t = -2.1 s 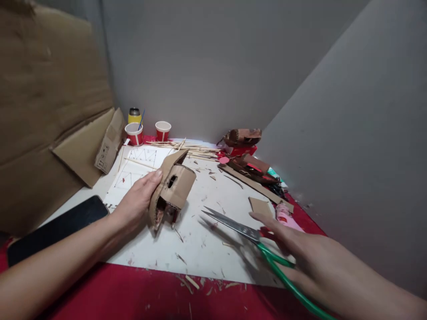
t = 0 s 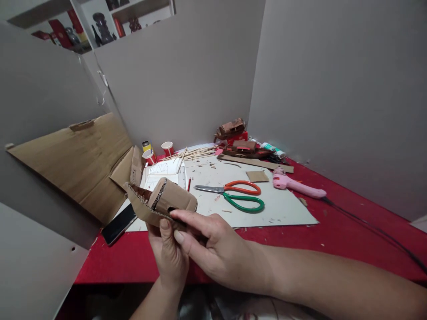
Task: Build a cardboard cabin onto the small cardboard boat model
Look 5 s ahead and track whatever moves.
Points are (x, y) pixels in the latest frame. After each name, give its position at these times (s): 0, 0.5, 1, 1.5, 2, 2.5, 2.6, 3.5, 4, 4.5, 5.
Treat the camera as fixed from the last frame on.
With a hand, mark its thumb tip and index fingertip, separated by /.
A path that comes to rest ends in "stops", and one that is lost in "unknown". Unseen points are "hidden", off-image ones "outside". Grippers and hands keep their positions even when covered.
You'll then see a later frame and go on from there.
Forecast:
small cardboard boat model with cabin: (167, 204) (182, 202) (198, 199) (203, 198) (200, 199) (202, 197) (203, 197) (201, 195) (210, 181) (222, 176) (226, 174)
right hand: (180, 237)/(164, 225) (213, 271)/(190, 220) (228, 248)/(204, 207) (223, 238)/(203, 213) (241, 203)/(234, 177) (221, 199)/(209, 182) (221, 199)/(209, 183) (222, 200)/(207, 175) (223, 198)/(218, 151) (234, 191)/(232, 150) (235, 190)/(234, 151)

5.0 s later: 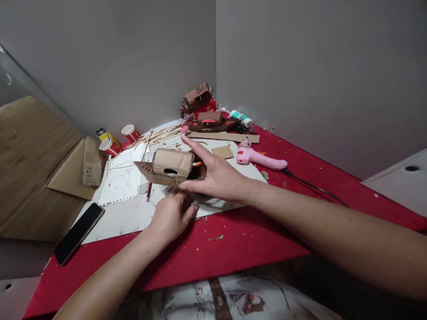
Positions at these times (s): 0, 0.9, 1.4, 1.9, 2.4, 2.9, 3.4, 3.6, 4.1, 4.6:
small cardboard boat model with cabin: (171, 168) (185, 140) (174, 168) (169, 185) (169, 188) (167, 189) stops
short wooden stick piece: hidden hidden hidden (163, 193) (166, 196) (163, 197) (164, 199) (164, 199) (164, 200) (154, 195)
left hand: (194, 206)/(193, 201) (169, 186)/(171, 187) (159, 196)/(161, 190) (162, 194)/(161, 194) (165, 196)/(163, 197) (161, 198)/(161, 198) (162, 201)/(162, 198) (162, 203)/(163, 199) (161, 203)/(161, 198) (150, 192)/(146, 189)
right hand: (184, 184)/(177, 137) (191, 158)/(201, 108) (183, 184)/(181, 140) (178, 202)/(171, 164) (177, 205)/(169, 168) (177, 207)/(168, 172) (176, 207)/(167, 172) stops

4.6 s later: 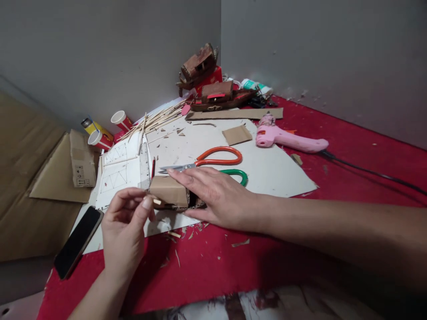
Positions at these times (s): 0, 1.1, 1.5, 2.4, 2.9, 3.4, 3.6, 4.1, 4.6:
small cardboard boat model with cabin: (169, 193) (156, 185) (157, 185) (155, 188) (154, 190) (157, 187) stops
short wooden stick piece: (156, 201) (153, 197) (155, 199) (156, 206) (156, 210) (149, 200) (149, 204) (154, 201) (155, 201)
left hand: (151, 198)/(145, 194) (151, 197)/(152, 198) (151, 205)/(153, 204) (155, 216)/(157, 214) (157, 219)/(158, 209) (152, 204)/(150, 203) (151, 206)/(149, 204) (151, 210)/(152, 208) (151, 208)/(154, 207)
right hand: (185, 209)/(166, 170) (172, 199)/(154, 167) (172, 200)/(152, 167) (171, 205)/(153, 169) (172, 206)/(152, 169) (172, 204)/(155, 165) stops

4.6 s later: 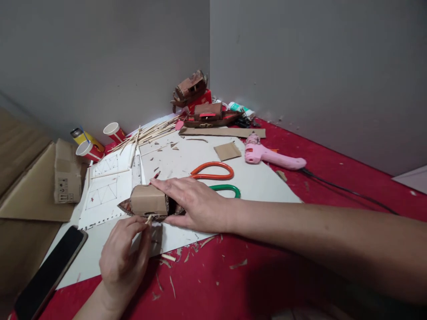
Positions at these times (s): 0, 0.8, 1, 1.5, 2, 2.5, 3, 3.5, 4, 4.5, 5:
scissors with orange and green handles: (198, 178) (198, 178) (198, 178) (198, 178) (198, 178) (198, 178) (198, 178) (198, 178) (198, 178) (198, 178) (188, 183)
short wooden stick piece: (149, 220) (152, 218) (151, 218) (151, 218) (149, 216) (151, 217) (150, 219) (143, 218) (146, 218) (118, 212) hidden
left hand: (144, 228)/(148, 227) (148, 224)/(151, 224) (148, 224)/(151, 223) (148, 222)/(151, 223) (146, 222)/(148, 220) (148, 223)/(151, 222) (147, 224)/(147, 228) (141, 221)/(137, 226) (143, 223)/(141, 220) (114, 211)/(115, 206) (121, 205)/(121, 202)
right hand: (167, 221)/(150, 182) (168, 220)/(153, 184) (167, 219)/(152, 184) (168, 219)/(151, 186) (167, 219)/(151, 187) (168, 219)/(152, 187) (168, 218)/(152, 187) (169, 219)/(153, 187) (168, 219)/(152, 187) (187, 197)/(175, 175) (215, 191)/(211, 188)

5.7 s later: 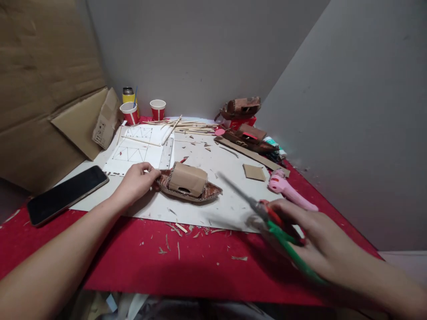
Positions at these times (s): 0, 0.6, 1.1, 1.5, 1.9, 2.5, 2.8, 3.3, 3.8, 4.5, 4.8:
scissors with orange and green handles: (224, 191) (241, 208) (243, 206) (243, 212) (256, 217) (262, 212) (243, 190) (221, 187) (239, 185) (213, 201) (212, 202)
short wooden stick piece: hidden hidden hidden hidden hidden (171, 183) (226, 220) (229, 210) (230, 201) (226, 190) (227, 194)
left hand: (161, 172)/(159, 177) (164, 173)/(163, 183) (166, 176)/(167, 184) (164, 179)/(168, 184) (167, 179)/(167, 187) (180, 181)/(170, 137) (236, 228)/(219, 156) (233, 225)/(252, 171) (238, 208)/(227, 204) (234, 197)/(218, 194) (233, 201)/(224, 198)

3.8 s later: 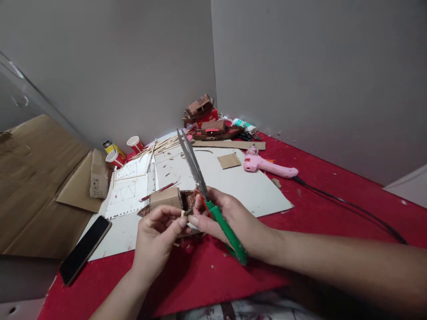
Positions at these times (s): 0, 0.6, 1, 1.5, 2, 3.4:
scissors with orange and green handles: (203, 191) (194, 210) (194, 211) (195, 217) (198, 243) (193, 270)
short wooden stick piece: (183, 214) (168, 210) (172, 212) (176, 216) (168, 243) (167, 273)
left hand: (188, 218)/(183, 217) (171, 214)/(165, 214) (177, 216)/(171, 216) (177, 221)/(174, 220) (171, 254)/(168, 251) (173, 284)/(170, 281)
right hand: (190, 222)/(198, 212) (193, 235)/(201, 207) (193, 238)/(200, 204) (196, 252)/(201, 213) (217, 258)/(214, 249) (216, 289)/(215, 276)

